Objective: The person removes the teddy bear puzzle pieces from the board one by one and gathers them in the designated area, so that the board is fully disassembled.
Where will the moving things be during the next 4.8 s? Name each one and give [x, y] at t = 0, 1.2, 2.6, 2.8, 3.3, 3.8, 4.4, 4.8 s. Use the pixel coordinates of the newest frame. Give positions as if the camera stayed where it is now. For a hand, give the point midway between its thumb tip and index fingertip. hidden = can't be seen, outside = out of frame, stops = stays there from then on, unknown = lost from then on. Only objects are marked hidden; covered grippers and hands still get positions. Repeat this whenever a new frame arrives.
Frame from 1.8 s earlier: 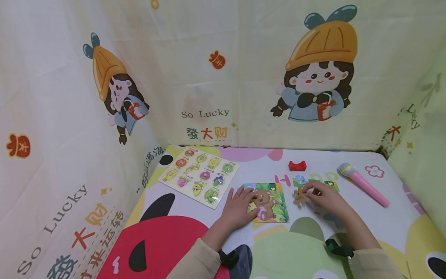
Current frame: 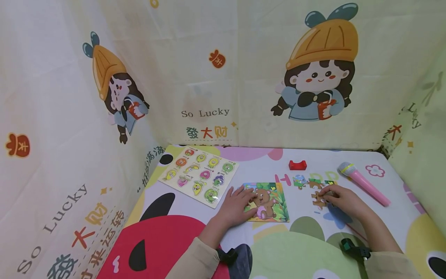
green and brown bear-arm puzzle piece: hidden [251, 199] [254, 200] [254, 200] [254, 199] [254, 199] [255, 197] [261, 197]
right hand: [324, 199] [275, 197] [256, 203] [257, 202] [257, 200] [258, 200] [259, 197] [265, 195]

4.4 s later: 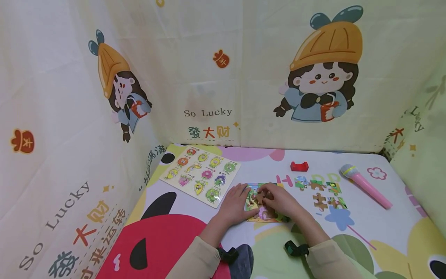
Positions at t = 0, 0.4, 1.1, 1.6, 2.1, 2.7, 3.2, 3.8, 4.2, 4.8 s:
green and brown bear-arm puzzle piece: [257, 198] [263, 197] [293, 193] [302, 197] [304, 198] stops
right hand: [261, 197] [267, 196] [299, 194] [308, 198] [310, 199] [309, 200] [309, 200] [303, 198] [292, 200] [280, 211]

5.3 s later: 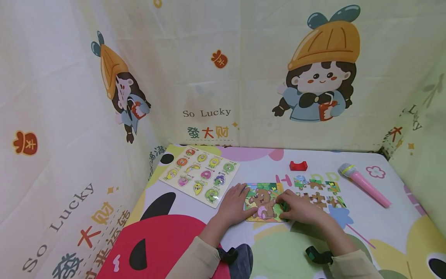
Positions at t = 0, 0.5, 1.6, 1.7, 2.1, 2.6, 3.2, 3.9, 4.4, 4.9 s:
green leafy corner puzzle piece: [279, 212] [279, 211] [278, 211] [279, 210] [279, 211] [280, 211] [280, 211] [281, 210] [296, 207] [320, 210]
right hand: [278, 213] [279, 213] [278, 212] [278, 211] [280, 209] [282, 208] [282, 208] [283, 205] [299, 203] [323, 205]

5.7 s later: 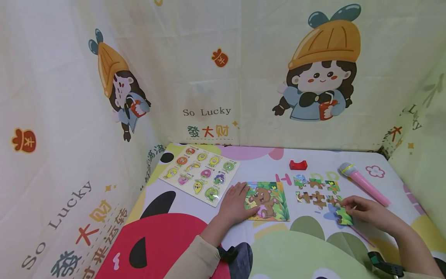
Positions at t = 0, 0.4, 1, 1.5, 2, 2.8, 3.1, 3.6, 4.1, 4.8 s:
right hand: [346, 211] [346, 212] [345, 213] [345, 214] [344, 210] [300, 202] [283, 203] [266, 208] [266, 212] [266, 213]

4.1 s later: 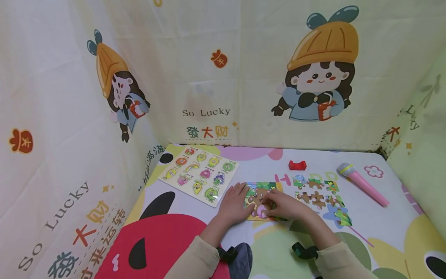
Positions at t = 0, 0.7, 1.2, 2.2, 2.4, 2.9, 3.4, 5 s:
pink and brown bear-belly puzzle piece: [263, 212] [264, 211] [264, 211] [265, 211] [267, 211] [281, 209] [306, 211] [321, 215]
right hand: [266, 212] [266, 213] [266, 213] [268, 207] [269, 206] [285, 206] [310, 208] [326, 214]

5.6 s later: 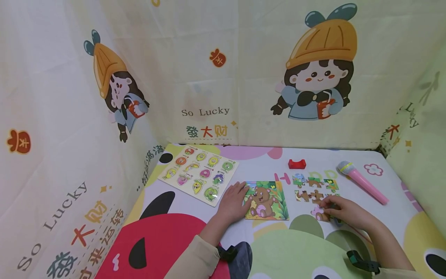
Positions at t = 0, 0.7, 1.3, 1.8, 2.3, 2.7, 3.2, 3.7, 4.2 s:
yellow and brown corner puzzle piece: [252, 212] [252, 212] [252, 212] [252, 212] [252, 211] [253, 209] [253, 208] [254, 208] [265, 206]
right hand: [324, 212] [303, 206] [270, 206] [258, 209] [257, 211] [257, 209] [257, 207] [257, 206] [270, 203]

